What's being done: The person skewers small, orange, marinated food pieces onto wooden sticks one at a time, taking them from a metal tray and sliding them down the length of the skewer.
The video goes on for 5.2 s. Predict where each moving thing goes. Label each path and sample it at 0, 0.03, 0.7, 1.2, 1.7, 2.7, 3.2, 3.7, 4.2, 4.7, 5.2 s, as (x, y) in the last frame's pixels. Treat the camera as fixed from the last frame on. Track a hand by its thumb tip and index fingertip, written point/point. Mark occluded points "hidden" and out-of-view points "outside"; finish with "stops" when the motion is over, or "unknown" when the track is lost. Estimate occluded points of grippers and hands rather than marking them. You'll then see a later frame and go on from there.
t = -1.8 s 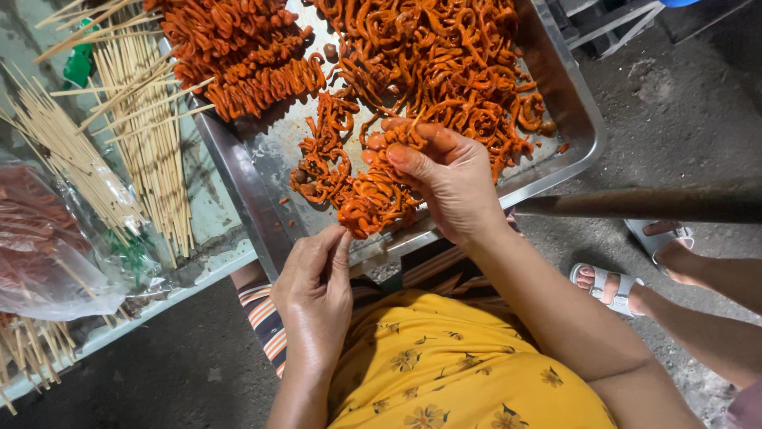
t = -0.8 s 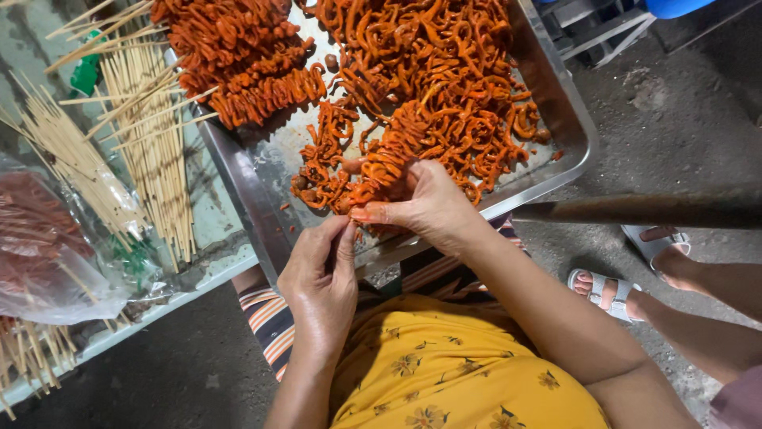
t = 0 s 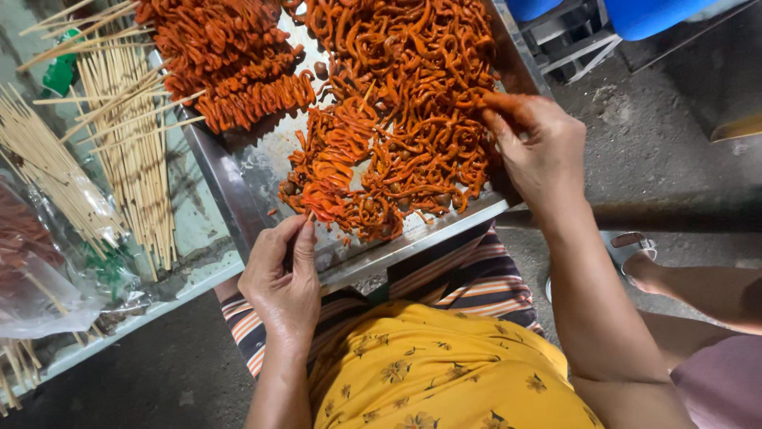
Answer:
wooden skewer loaded with orange food: (337, 161) (337, 158) (330, 154) (331, 158) (297, 154) (305, 156) (305, 154) (310, 150) (311, 156) (304, 153) (294, 181)
long orange marinated strand: hidden hidden hidden hidden hidden hidden hidden hidden (436, 166) (421, 162) (412, 177)
left hand: (307, 224)/(302, 220) (307, 224)/(302, 220) (306, 227)/(302, 220) (303, 232)/(300, 224) (286, 232)/(282, 222) (287, 230)/(286, 222) (285, 229)/(281, 220) (286, 228)/(282, 219) (289, 230)/(286, 221) (288, 229)/(284, 218) (268, 257)/(263, 245)
right hand: (488, 114)/(493, 96) (487, 113)/(490, 94) (477, 123)/(484, 110) (475, 129)/(475, 125) (449, 147)/(456, 133) (461, 175)/(455, 158) (489, 133)/(499, 102) (458, 166)/(467, 149) (451, 156)/(445, 141) (424, 155)/(423, 142) (419, 178)/(413, 166)

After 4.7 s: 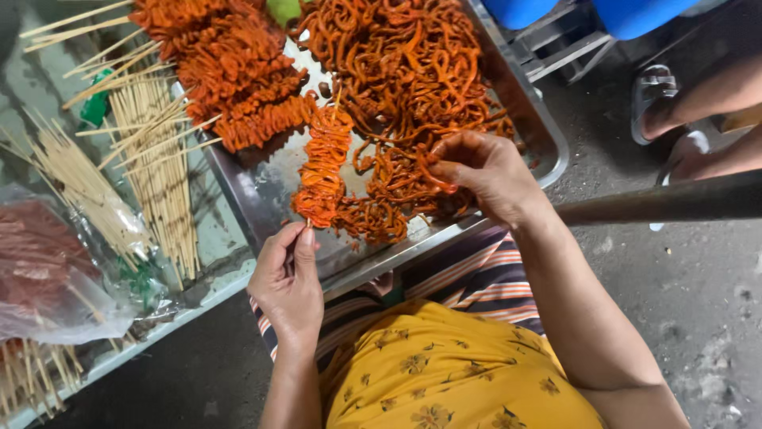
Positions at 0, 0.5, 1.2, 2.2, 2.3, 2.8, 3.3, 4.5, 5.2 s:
wooden skewer loaded with orange food: (324, 167) (315, 191) (359, 208) (359, 208) (359, 208) (359, 208) (350, 219) (387, 209) (380, 218)
long orange marinated strand: (431, 174) (423, 187) (387, 233) (379, 238) (368, 232) (367, 205) (434, 181) (422, 177) (412, 187)
left hand: (308, 238)/(304, 228) (291, 263)/(286, 252) (380, 249)/(374, 229) (365, 245)/(363, 232) (342, 238)/(338, 227) (318, 230)/(307, 213) (324, 277)/(316, 271) (326, 271)/(317, 260) (315, 278)/(311, 266)
right hand: (434, 167)/(433, 155) (429, 188)/(423, 178) (402, 240)/(389, 220) (404, 233)/(397, 220) (410, 220)/(406, 208) (433, 184)/(438, 171) (434, 162)/(450, 158) (439, 156)/(428, 150) (417, 175)/(415, 166)

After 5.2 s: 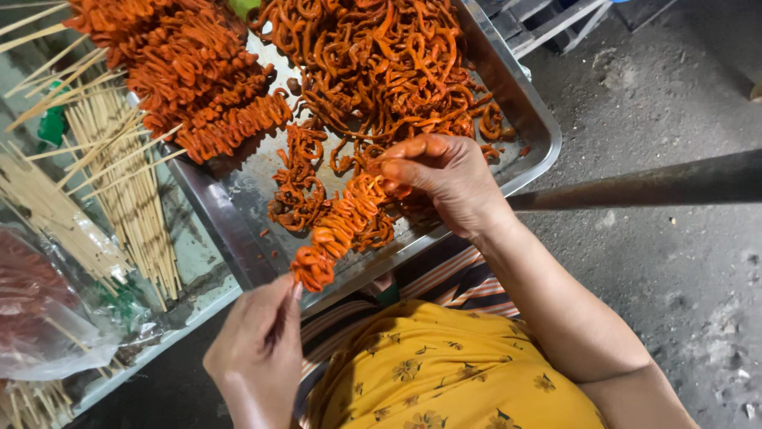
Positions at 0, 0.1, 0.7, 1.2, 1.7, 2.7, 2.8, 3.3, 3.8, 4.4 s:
wooden skewer loaded with orange food: (343, 226) (341, 229) (333, 218) (347, 219) (358, 216) (353, 217) (355, 215) (353, 213) (350, 218) (355, 214)
long orange marinated strand: (391, 181) (386, 180) (375, 179) (393, 152) (410, 152) (401, 160) (400, 158) (397, 155) (390, 165) (386, 169)
left hand: (295, 287)/(289, 274) (294, 291)/(287, 279) (290, 287)/(279, 277) (300, 286)/(289, 275) (317, 282)/(310, 275) (304, 281)/(293, 268) (308, 282)/(299, 270) (307, 282)/(298, 272) (304, 289)/(294, 278) (308, 282)/(300, 272)
right hand: (395, 169)/(392, 159) (391, 170)/(390, 160) (379, 201)/(369, 156) (410, 145)/(399, 138) (417, 147)/(407, 134) (414, 157)/(399, 144) (412, 151)/(394, 140) (419, 145)/(406, 140) (411, 158)/(402, 148) (403, 162)/(394, 157)

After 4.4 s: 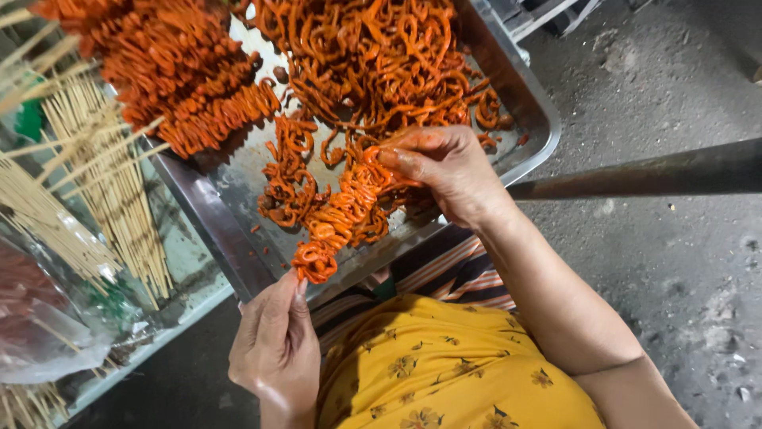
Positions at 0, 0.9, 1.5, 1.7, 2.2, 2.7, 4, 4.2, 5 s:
wooden skewer loaded with orange food: (345, 212) (342, 209) (207, 157) (165, 113) (118, 27) stops
short orange marinated piece: hidden hidden hidden hidden hidden hidden (378, 198) (379, 173) (375, 151)
left hand: (299, 282)/(289, 272) (304, 273)/(294, 265) (188, 241)/(181, 232) (144, 198)/(134, 189) (54, 118)/(39, 69) (141, 261)/(137, 255) (213, 311)/(205, 296) (323, 255)/(316, 242) (319, 247)/(314, 220)
right hand: (394, 157)/(385, 152) (393, 176)/(381, 163) (393, 197)/(374, 178) (396, 204)/(390, 196) (382, 214)/(385, 195) (383, 205)/(356, 182) (388, 201)/(377, 188) (383, 153)/(371, 143) (390, 135)/(377, 132)

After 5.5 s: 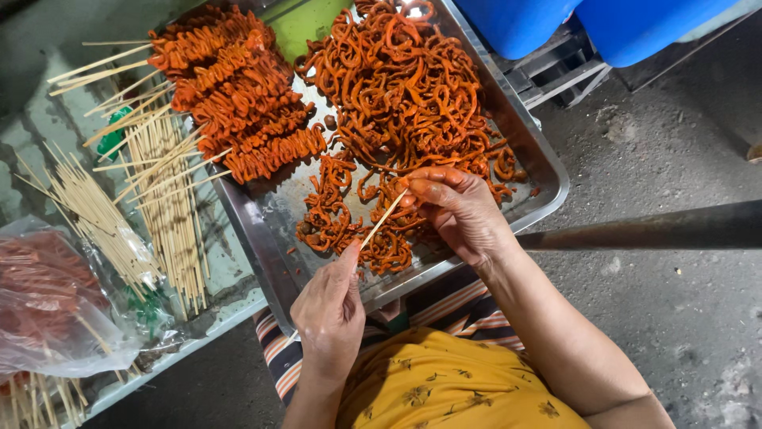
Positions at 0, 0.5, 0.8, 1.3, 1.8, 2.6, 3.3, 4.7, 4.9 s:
thin wooden skewer: (355, 255) (349, 256) (350, 257) (352, 256) (348, 256) (346, 254) (342, 252) stops
short orange marinated piece: (402, 191) (392, 185) (392, 184) (397, 185) (393, 186) (397, 191) (354, 229) stops
small orange marinated strand: hidden hidden hidden hidden hidden hidden hidden (417, 177) (444, 150)
left hand: (349, 271)/(353, 242) (347, 271)/(348, 241) (347, 270)/(348, 242) (348, 270)/(349, 242) (347, 271)/(346, 243) (347, 261)/(345, 241) (342, 257)/(336, 245) (335, 259)/(330, 244) (335, 259)/(329, 244)
right hand: (423, 184)/(416, 174) (418, 189)/(412, 172) (412, 179)/(393, 194) (419, 176)/(413, 162) (417, 183)/(409, 171) (418, 183)/(410, 175) (373, 231)/(366, 214) (430, 177)/(425, 162) (462, 150)/(458, 133)

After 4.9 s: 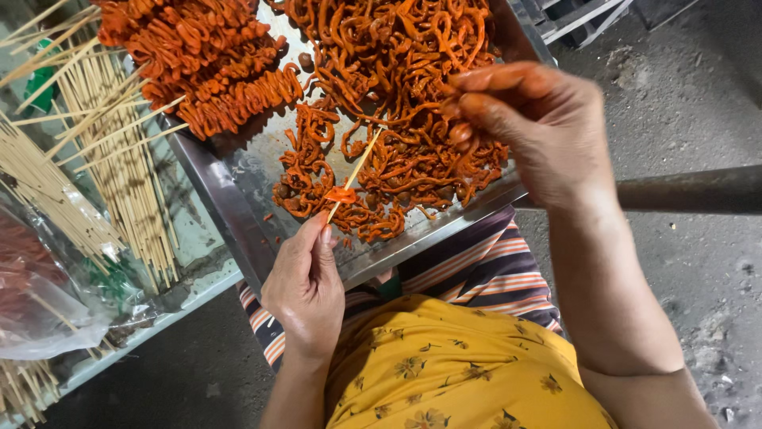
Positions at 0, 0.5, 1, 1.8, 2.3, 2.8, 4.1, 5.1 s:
thin wooden skewer: (327, 220) (329, 222) (328, 220) (328, 221) (331, 222) (338, 223) (351, 223) hidden
short orange marinated piece: (341, 195) (344, 195) (341, 194) (342, 195) (344, 197) (352, 203) (364, 205) hidden
curled orange marinated piece: hidden hidden hidden (417, 152) (419, 151) (427, 139) (421, 150) hidden
left hand: (326, 230)/(320, 214) (326, 230)/(318, 216) (326, 230)/(317, 214) (326, 228)/(318, 214) (329, 231)/(321, 215) (335, 230)/(328, 218) (345, 233)/(340, 219) (384, 219)/(384, 208)
right hand: (476, 100)/(472, 80) (414, 162)/(388, 123) (414, 197)/(419, 174) (439, 156)/(428, 137) (439, 135)/(431, 137) (437, 139)/(431, 122) (430, 136)/(416, 125) (339, 175)/(340, 162)

